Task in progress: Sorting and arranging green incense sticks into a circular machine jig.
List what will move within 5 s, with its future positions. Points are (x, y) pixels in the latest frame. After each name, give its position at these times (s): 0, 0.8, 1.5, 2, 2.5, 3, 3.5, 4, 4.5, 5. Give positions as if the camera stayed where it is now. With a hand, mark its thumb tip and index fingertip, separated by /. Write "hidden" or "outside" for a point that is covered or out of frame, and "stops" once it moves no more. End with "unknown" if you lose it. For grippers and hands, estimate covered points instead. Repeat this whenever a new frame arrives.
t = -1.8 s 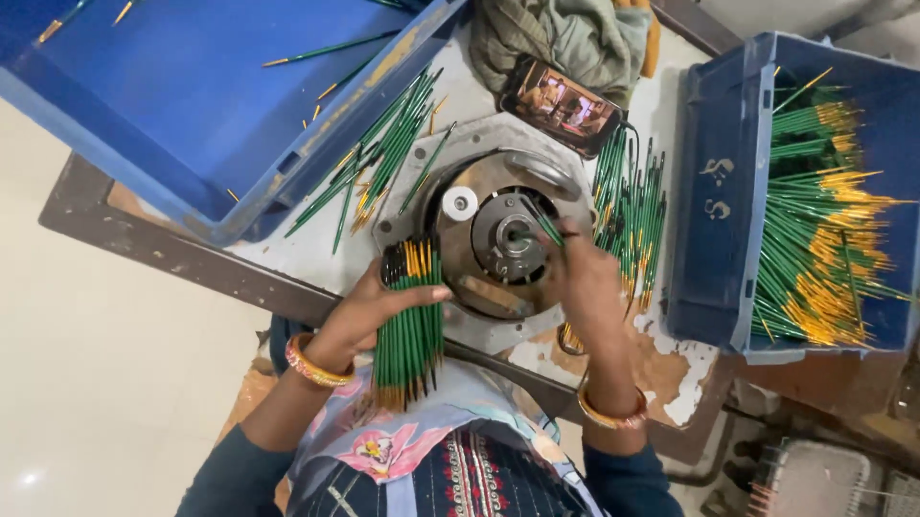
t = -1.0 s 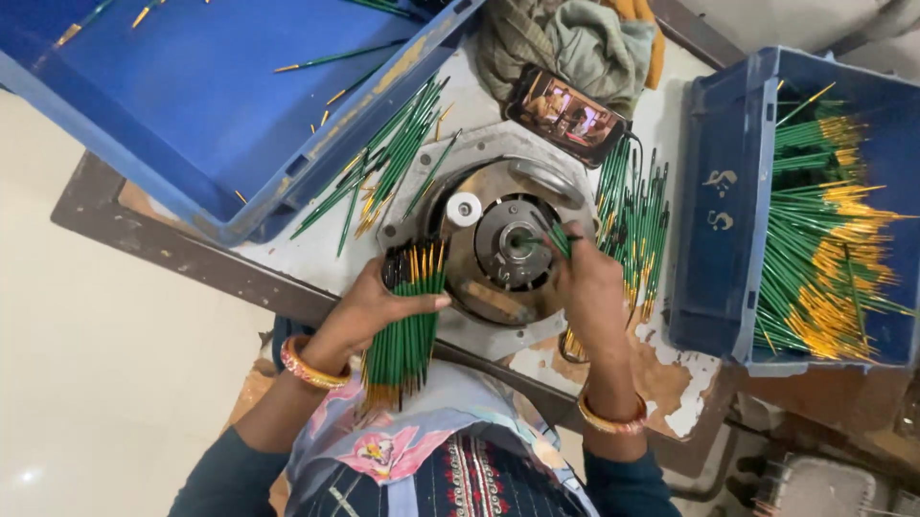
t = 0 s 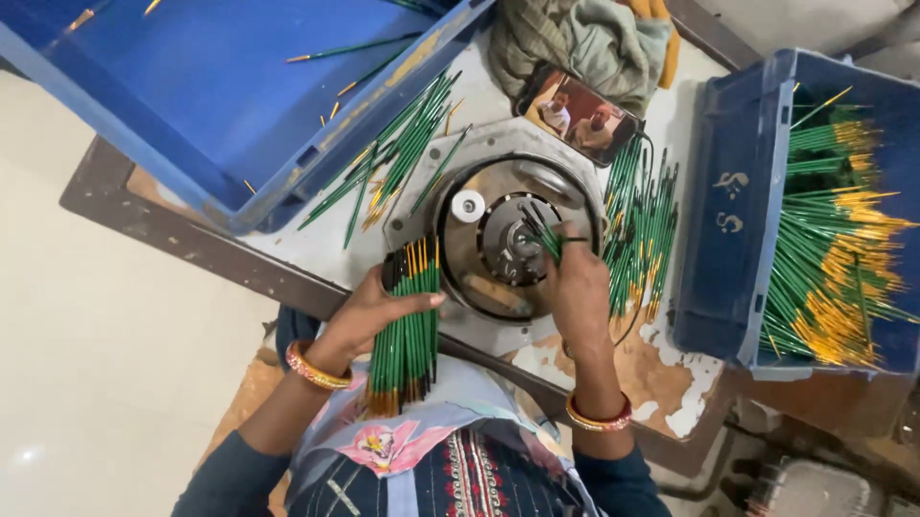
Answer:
large bundle of green brushes: (404, 327) (425, 326) (404, 318) (411, 319) (407, 325) (416, 316) (416, 319) (418, 313) (415, 328) (409, 313)
small bunch of green brushes: (546, 236) (479, 369) (555, 222) (562, 290) (564, 241) (556, 240) (507, 319) (649, 259) (569, 224) (557, 238)
left hand: (434, 303)/(433, 276) (452, 305)/(457, 268) (432, 297)/(429, 276) (451, 308)/(448, 263) (434, 303)/(427, 271) (449, 293)/(441, 264) (443, 293)/(438, 251) (450, 295)/(445, 265) (443, 313)/(441, 279) (447, 292)/(430, 258)
right hand: (548, 253)/(557, 232) (484, 354)/(473, 346) (548, 236)/(558, 235) (534, 292)/(534, 280) (545, 241)/(551, 226) (562, 248)/(574, 240) (508, 325)/(484, 286) (600, 264)/(589, 267) (556, 236)/(556, 232) (562, 243)/(572, 235)

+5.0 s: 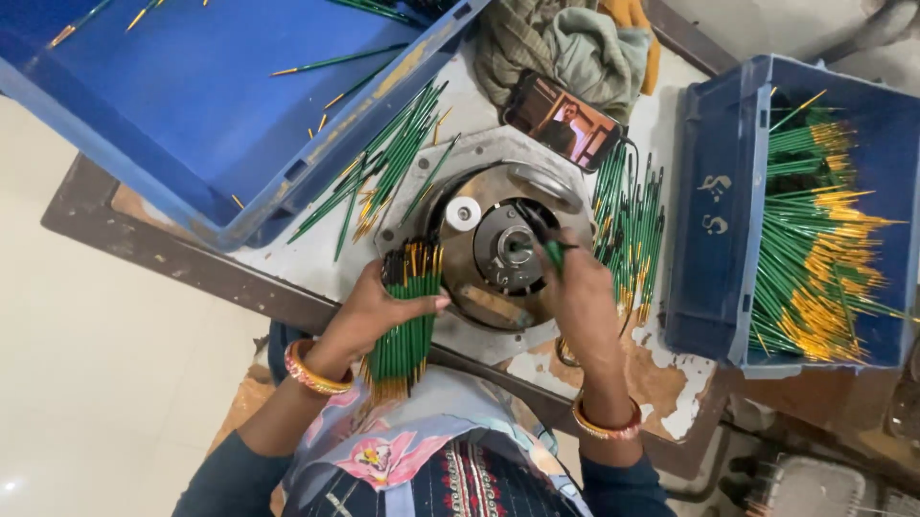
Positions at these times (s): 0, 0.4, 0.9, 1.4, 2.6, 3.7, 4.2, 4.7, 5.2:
large bundle of green brushes: (402, 322) (389, 323) (417, 317) (407, 325) (398, 328) (391, 313) (400, 332) (426, 327) (422, 329)
small bunch of green brushes: (548, 241) (572, 244) (495, 338) (552, 238) (553, 239) (675, 291) (535, 255) (480, 314) (538, 279)
left hand: (440, 300)/(422, 266) (411, 302)/(410, 285) (449, 299)/(447, 276) (423, 303)/(425, 284) (419, 302)/(418, 288) (411, 283)/(412, 277) (425, 307)/(418, 283) (456, 338)/(448, 292) (456, 333)/(454, 311)
right hand: (553, 247)/(563, 238) (539, 247)/(541, 236) (499, 339)/(481, 317) (540, 249)/(553, 231) (523, 250)/(544, 242) (634, 268)/(637, 267) (528, 271)/(536, 238) (476, 325)/(480, 299) (514, 295)/(512, 282)

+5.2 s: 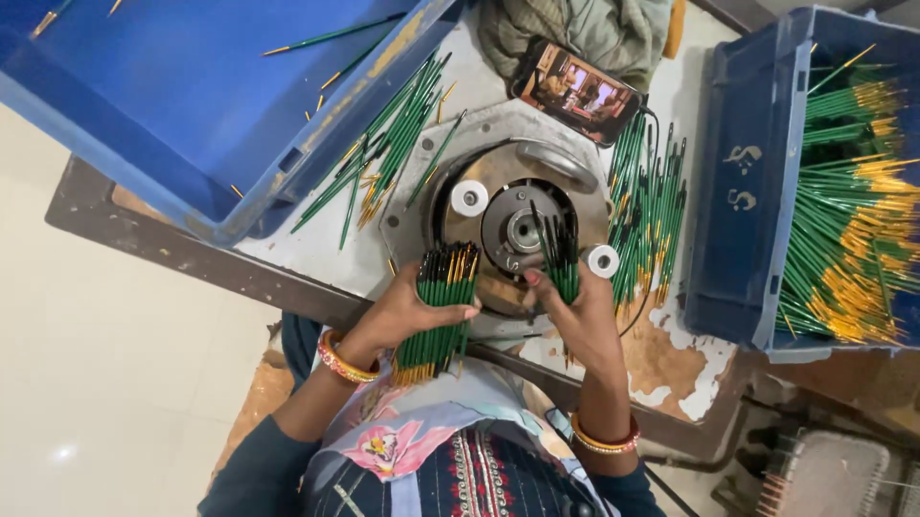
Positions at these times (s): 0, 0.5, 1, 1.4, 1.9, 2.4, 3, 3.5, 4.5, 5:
large bundle of green brushes: (437, 313) (443, 319) (401, 316) (387, 307) (392, 307) (411, 310) (425, 323) (414, 311) (397, 316) (396, 316)
small bunch of green brushes: (559, 261) (535, 297) (547, 231) (610, 248) hidden hidden hidden hidden hidden hidden
single green brush: hidden hidden hidden (499, 312) (499, 312) (499, 312) (499, 312) (487, 310) (465, 307) (480, 313)
left hand: (472, 318)/(471, 294) (482, 323)/(482, 280) (423, 290)/(419, 272) (408, 279)/(400, 258) (411, 277)/(407, 260) (438, 279)/(430, 258) (463, 314)/(455, 268) (428, 282)/(431, 253) (419, 286)/(417, 251) (417, 279)/(415, 248)
right hand: (533, 278)/(531, 264) (507, 311)/(513, 279) (550, 252)/(562, 220) (597, 255)/(618, 234) (781, 246)/(838, 214) (796, 284)/(814, 228) (704, 261)/(713, 253) (528, 336)/(540, 328) (512, 320)/(511, 303) (500, 334)/(502, 322)

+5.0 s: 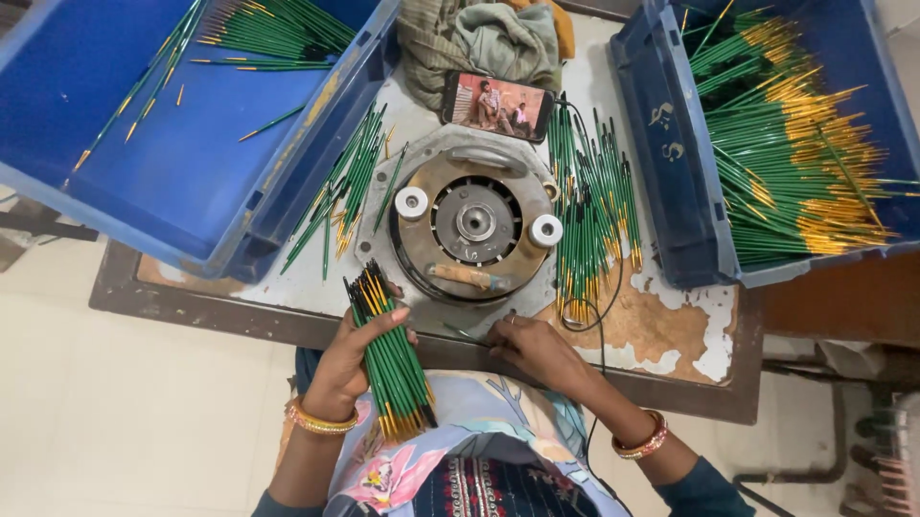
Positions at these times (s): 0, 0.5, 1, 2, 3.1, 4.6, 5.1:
large bundle of green brushes: (390, 353) (394, 359) (360, 328) (431, 343) (434, 348) stops
single green brush: (469, 336) (464, 426) hidden hidden hidden hidden hidden
left hand: (398, 315)/(395, 292) (380, 310)/(398, 299) (369, 287)/(359, 267) (439, 346)/(444, 308) (445, 347)/(450, 307) (444, 349)/(454, 318) (443, 352)/(452, 325)
right hand: (496, 354)/(496, 342) (436, 375)/(426, 360) (420, 363)/(404, 347) (450, 326)/(463, 285) (454, 327)/(470, 298) (457, 321)/(467, 299) (458, 323)/(471, 314)

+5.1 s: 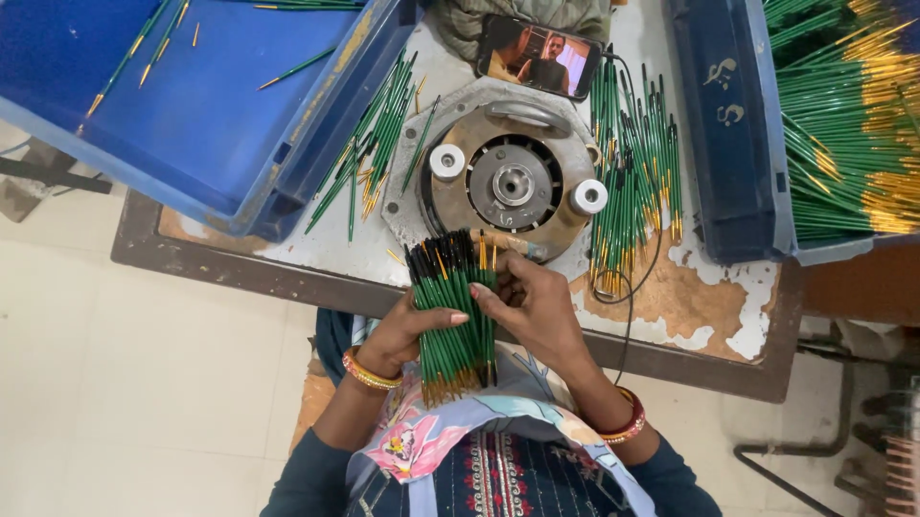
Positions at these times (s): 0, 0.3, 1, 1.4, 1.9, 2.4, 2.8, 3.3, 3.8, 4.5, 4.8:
large bundle of green brushes: (453, 316) (453, 313) (454, 311) (454, 308) (453, 307) (450, 306) (450, 303) (433, 304) (425, 305) (432, 312) (438, 306)
left hand: (458, 318)/(468, 291) (459, 315)/(472, 285) (458, 317)/(472, 280) (457, 313)/(469, 275) (455, 311)/(469, 271) (445, 322)/(470, 274) (445, 318)/(465, 274) (443, 305)/(462, 270) (432, 305)/(453, 263) (443, 310)/(456, 261) (441, 308)/(448, 259)
right hand: (477, 290)/(490, 281) (477, 291)/(494, 274) (464, 291)/(482, 276) (471, 295)/(488, 274) (458, 299)/(473, 277) (453, 300)/(470, 275) (448, 293)/(476, 267) (446, 301)/(453, 280) (423, 294)/(431, 277) (429, 301)/(438, 283) (433, 297)/(442, 274)

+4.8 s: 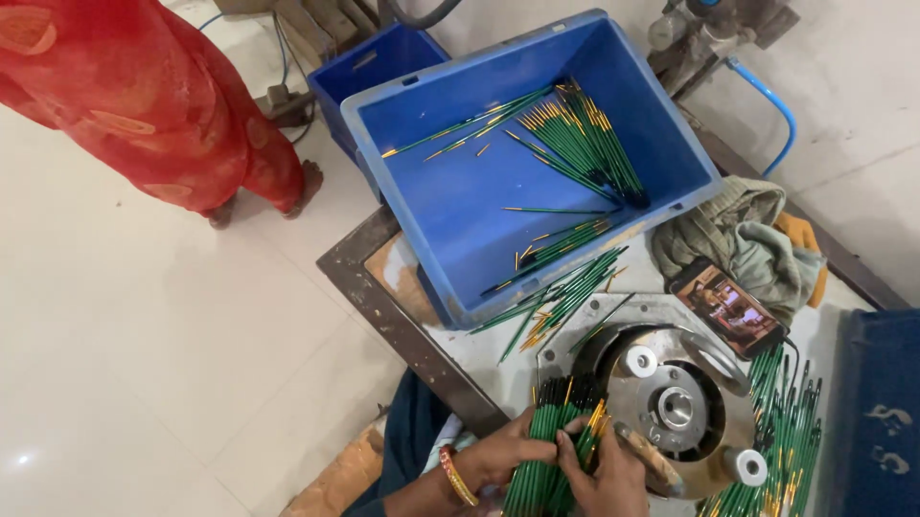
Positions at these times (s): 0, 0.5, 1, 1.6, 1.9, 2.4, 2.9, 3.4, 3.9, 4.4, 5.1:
large bundle of green brushes: (553, 445) (539, 439) (548, 439) (565, 438) (563, 435) (556, 433) (554, 435) (534, 429) (537, 430) (545, 431) (552, 435)
left hand: (553, 448)/(572, 408) (543, 441)/(568, 424) (537, 448)/(565, 416) (554, 450)/(577, 370) (553, 448)/(576, 372) (542, 432)/(558, 412) (555, 436)/(584, 399) (523, 425)/(542, 409) (522, 431)/(541, 415) (534, 438)/(560, 389) (536, 439)/(561, 387)
right hand: (563, 437)/(579, 422) (558, 425)/(573, 410) (567, 431)/(591, 422) (575, 429)/(597, 420) (576, 426)/(600, 414) (580, 420)/(609, 401) (587, 419)/(599, 409) (556, 434)/(594, 397) (566, 424)/(580, 408) (562, 422)/(583, 410) (584, 434)/(601, 420)

